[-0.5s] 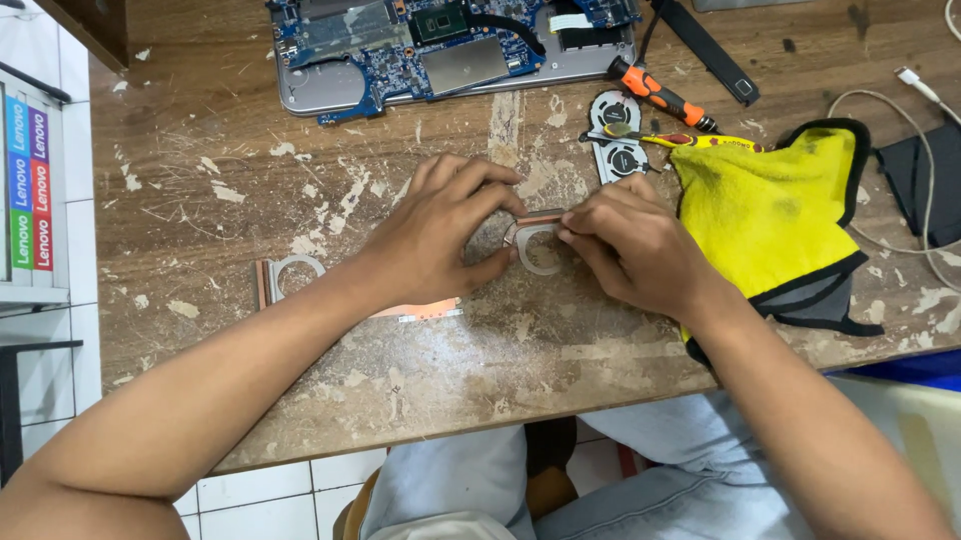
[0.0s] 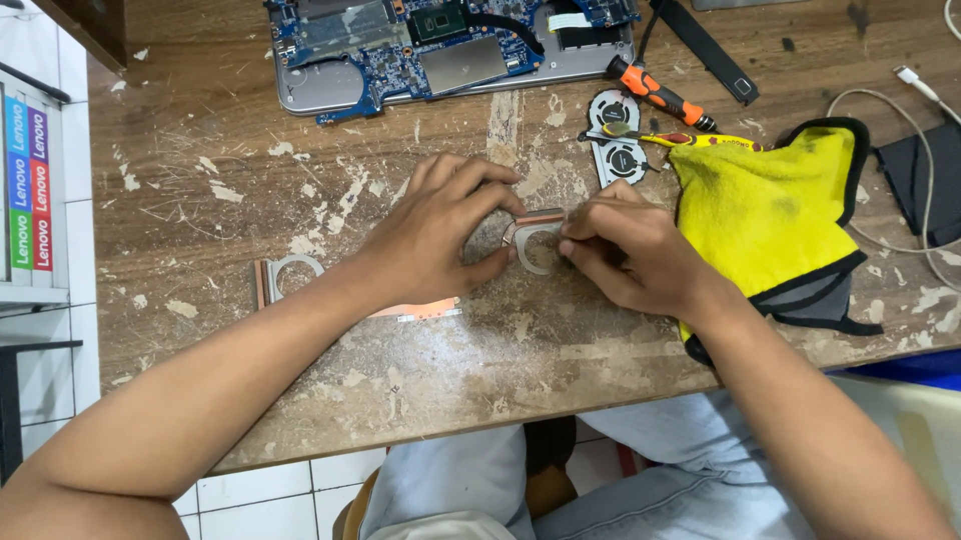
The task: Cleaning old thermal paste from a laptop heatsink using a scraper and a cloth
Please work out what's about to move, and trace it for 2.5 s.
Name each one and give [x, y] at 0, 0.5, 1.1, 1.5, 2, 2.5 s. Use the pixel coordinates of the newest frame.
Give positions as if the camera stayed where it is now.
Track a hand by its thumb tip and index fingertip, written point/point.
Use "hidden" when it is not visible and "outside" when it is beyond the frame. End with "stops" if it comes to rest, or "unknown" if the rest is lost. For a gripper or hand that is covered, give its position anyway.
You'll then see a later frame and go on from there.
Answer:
right hand: [562, 248]/[569, 246] [542, 265]/[550, 267] [542, 242]/[548, 253] [528, 256]/[531, 271] [528, 253]/[538, 264] [541, 243]/[548, 253]

